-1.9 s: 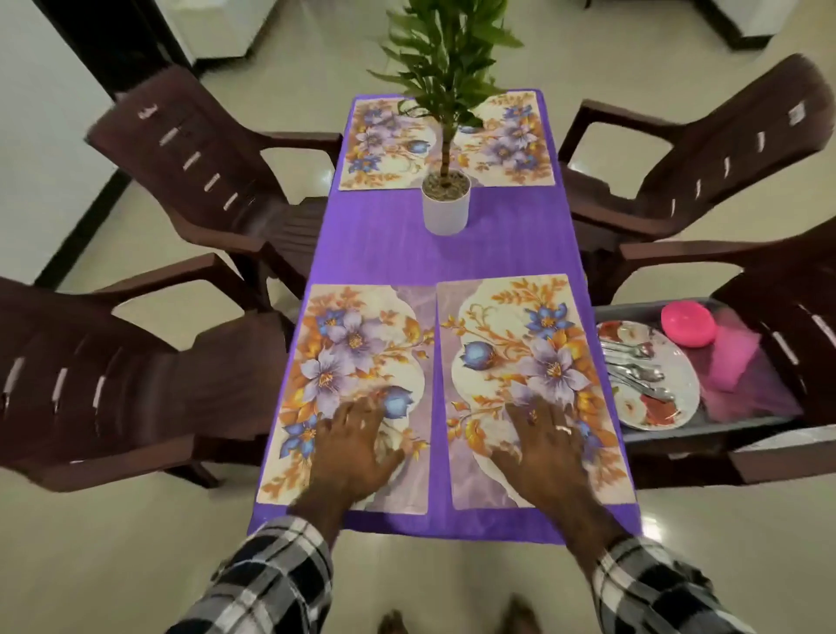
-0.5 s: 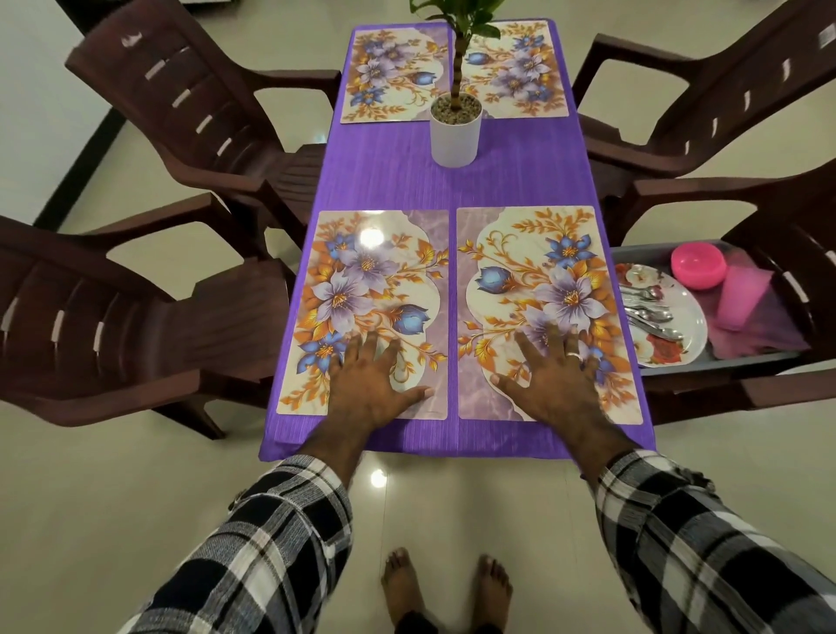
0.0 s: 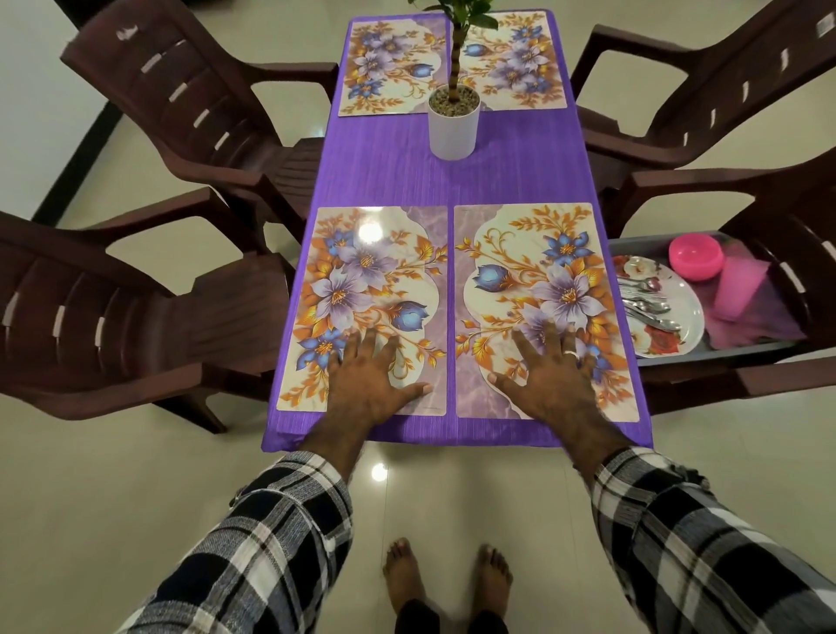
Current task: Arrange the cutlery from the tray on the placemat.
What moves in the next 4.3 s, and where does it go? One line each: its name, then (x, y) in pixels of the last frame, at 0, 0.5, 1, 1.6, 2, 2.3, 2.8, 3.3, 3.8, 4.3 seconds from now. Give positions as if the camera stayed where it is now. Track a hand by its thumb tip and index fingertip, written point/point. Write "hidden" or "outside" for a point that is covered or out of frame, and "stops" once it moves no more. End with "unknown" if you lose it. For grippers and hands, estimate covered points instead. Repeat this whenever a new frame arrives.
left hand: (429, 379)/(393, 333) (429, 383)/(393, 334) (431, 382)/(394, 332) (485, 361)/(436, 307) (706, 318)/(644, 284) (725, 309)/(687, 288) (638, 314)/(622, 309) (646, 309)/(630, 299) (643, 306)/(647, 294) (637, 315)/(635, 301)
right hand: (492, 372)/(521, 328) (491, 374)/(522, 329) (492, 373)/(523, 328) (571, 358)/(592, 316) (762, 355)/(760, 317) (780, 328)/(770, 300) (666, 324)/(663, 316) (686, 309)/(668, 299) (696, 321)/(680, 321) (673, 294)/(662, 284)

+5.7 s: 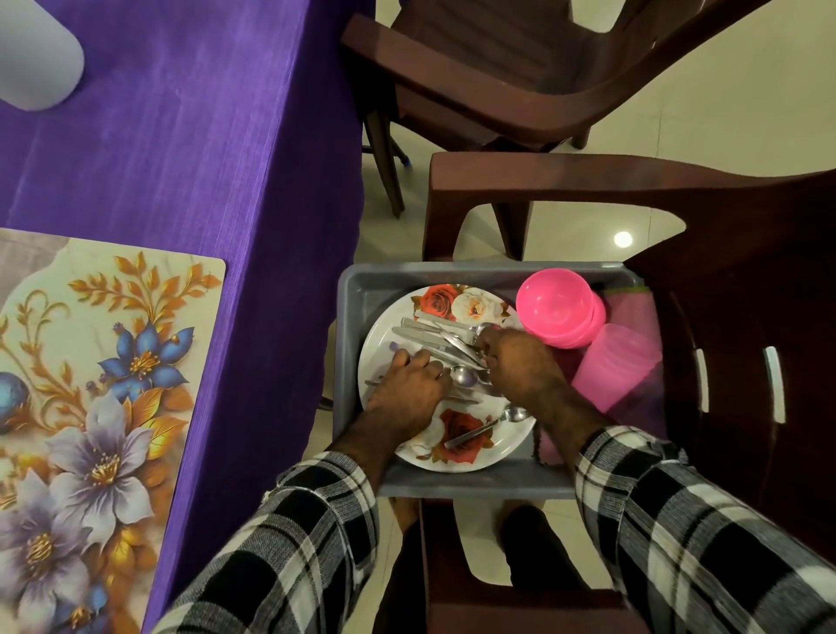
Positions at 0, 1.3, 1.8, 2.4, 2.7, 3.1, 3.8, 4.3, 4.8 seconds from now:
steel table knife: hidden (416, 333) (439, 380) (234, 407) (37, 551) outside outside outside outside
steel spoon: (455, 340) (484, 384) (499, 365) (308, 424) (99, 548) outside hidden hidden hidden
steel fork: hidden (495, 346) (507, 339) (380, 357) (125, 436) (83, 417) (19, 390) outside outside
left hand: (424, 392)/(443, 371) (443, 360)/(438, 362) (470, 419)/(462, 416) (258, 490)/(258, 488) (43, 573)/(69, 581) outside outside outside outside
right hand: (487, 363)/(481, 349) (486, 388)/(493, 376) (488, 392)/(495, 378) (343, 416)/(344, 400) (120, 467)/(94, 498) outside outside/(10, 442) outside outside

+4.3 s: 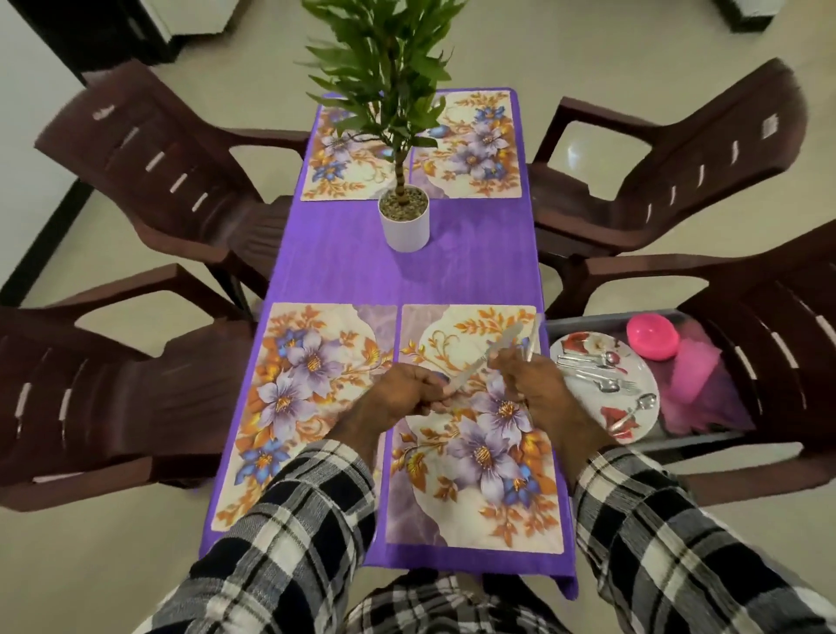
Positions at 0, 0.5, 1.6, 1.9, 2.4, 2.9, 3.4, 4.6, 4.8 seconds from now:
steel table knife: (481, 361) (464, 435) (467, 526) (467, 527) (477, 532) stops
steel spoon: hidden hidden hidden hidden (532, 505) (489, 411) (472, 333) (466, 314) (466, 314)
steel fork: (532, 340) (508, 413) (519, 519) (522, 517) (537, 446) (555, 367) (529, 299) (485, 303) (476, 321)
left hand: (444, 396)/(446, 397) (443, 417)/(447, 423) (432, 522)/(425, 525) (431, 520)/(424, 522) (433, 455)/(426, 466) (458, 422)/(463, 420) (436, 347)/(435, 342) (449, 331)/(452, 337) (437, 340)/(440, 342)
right hand: (494, 358)/(498, 366) (489, 447)/(493, 454) (518, 542)/(519, 515) (519, 541)/(523, 520) (512, 435)/(505, 444) (524, 355)/(503, 368) (507, 331)/(506, 324) (479, 297)/(469, 305) (471, 318)/(465, 326)

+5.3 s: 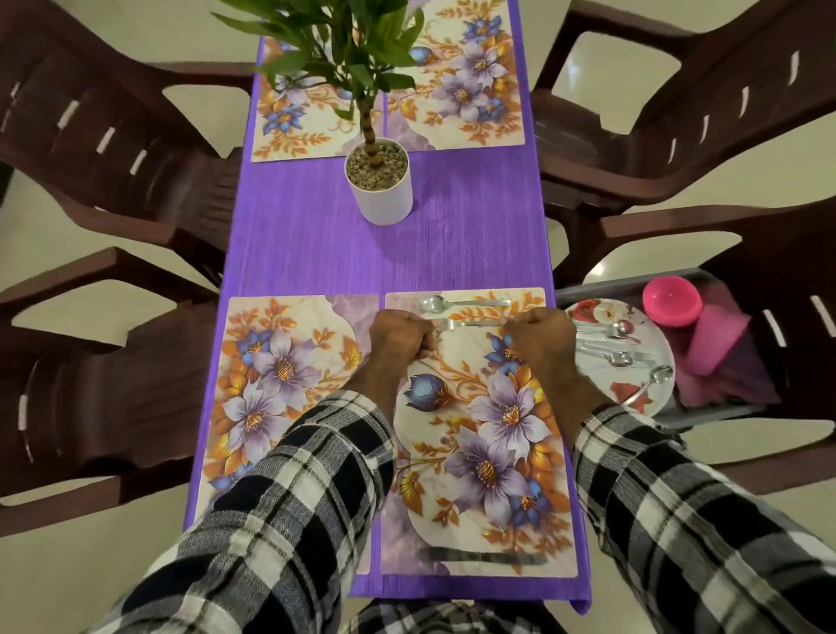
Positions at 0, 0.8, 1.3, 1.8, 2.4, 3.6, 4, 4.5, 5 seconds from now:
steel table knife: hidden hidden hidden hidden hidden (639, 344) (613, 338) (322, 534) (185, 567)
steel spoon: (605, 354) (605, 354) (605, 354) (605, 354) (609, 361) hidden (605, 359) (307, 557) (178, 594)
steel fork: hidden hidden hidden (641, 355) (629, 348) (682, 312) (657, 319) (427, 513) (301, 567)
left hand: (434, 328)/(431, 334) (460, 313)/(450, 336) (658, 369)/(652, 384) (600, 365)/(602, 354) (594, 363)/(596, 353) (631, 370)/(637, 362) (606, 382)/(623, 383) (325, 569)/(342, 575) (208, 593)/(231, 591)
right hand: (511, 322)/(514, 331) (584, 338)/(587, 345) (710, 399)/(709, 404) (671, 396)/(655, 390) (647, 373)/(638, 359) (692, 324)/(684, 322) (679, 335)/(676, 336) (443, 481)/(444, 475) (258, 535)/(246, 550)

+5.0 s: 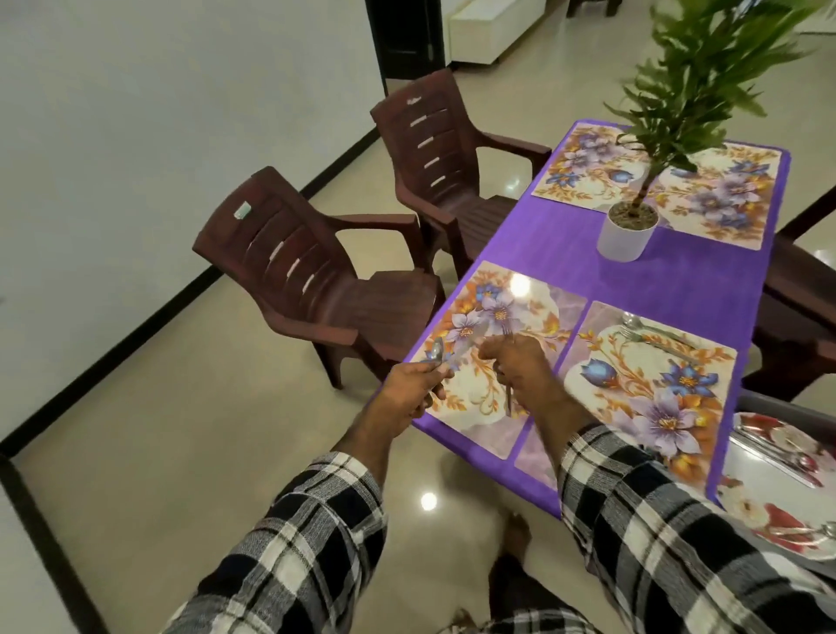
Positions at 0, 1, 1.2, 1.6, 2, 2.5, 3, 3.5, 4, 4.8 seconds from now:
steel table knife: (436, 353) (478, 360) (495, 320) (500, 299) (524, 281) stops
steel spoon: (430, 361) (434, 284) (447, 280) (467, 262) (483, 249) (482, 251) (497, 296) (463, 395) (453, 416) (450, 414)
steel fork: (508, 382) (482, 360) (503, 343) (536, 326) (586, 284) (593, 288) (528, 290) (503, 396) (493, 416) (493, 360)
left hand: (446, 369)/(452, 381) (446, 298)/(443, 309) (453, 290)/(454, 304) (473, 293)/(470, 291) (495, 274)/(494, 270) (494, 267)/(490, 275) (480, 300)/(494, 300) (442, 391)/(447, 390) (437, 408)/(439, 403) (459, 374)/(458, 367)
right hand: (485, 357)/(482, 355) (469, 336)/(471, 337) (498, 324)/(500, 326) (532, 303)/(531, 307) (562, 294)/(566, 297) (568, 291)/(572, 300) (515, 303)/(513, 307) (489, 404)/(487, 412) (476, 428)/(481, 433) (510, 352)/(512, 346)

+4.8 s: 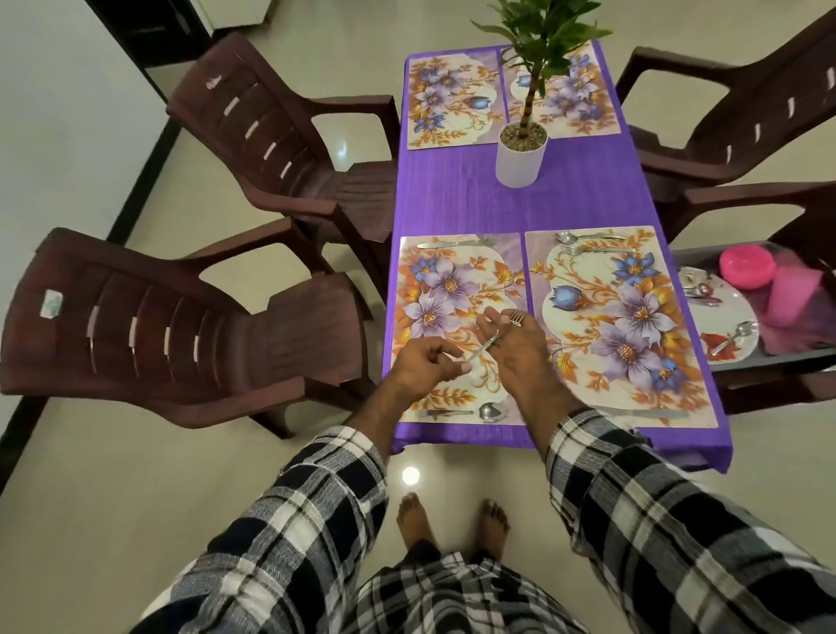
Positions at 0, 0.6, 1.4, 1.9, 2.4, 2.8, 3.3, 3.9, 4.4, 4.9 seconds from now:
steel fork: (494, 339) (467, 390) (467, 391) (467, 391) (467, 391) hidden hidden hidden hidden hidden
steel spoon: (733, 337) (733, 337) (733, 337) (733, 337) (733, 337) (733, 337) (733, 337) (692, 312) (669, 294) (669, 298)
steel table knife: hidden hidden hidden hidden (681, 300) (681, 300) (681, 300) (681, 300) (703, 295) (722, 286)
left hand: (465, 371)/(457, 363) (440, 392)/(439, 386) (456, 366)/(448, 357) (655, 365)/(646, 367) (808, 335)/(792, 335) (762, 322)/(751, 325) (722, 318)/(714, 323) (701, 310)/(692, 308) (689, 294)/(685, 294) (687, 299)/(685, 301)
right hand: (501, 321)/(499, 314) (505, 384)/(504, 385) (540, 373)/(547, 387) (740, 382)/(742, 395) outside (812, 334)/(819, 342) (760, 322)/(751, 312) (728, 287)/(720, 299) (729, 309)/(719, 304) (727, 288)/(718, 279)

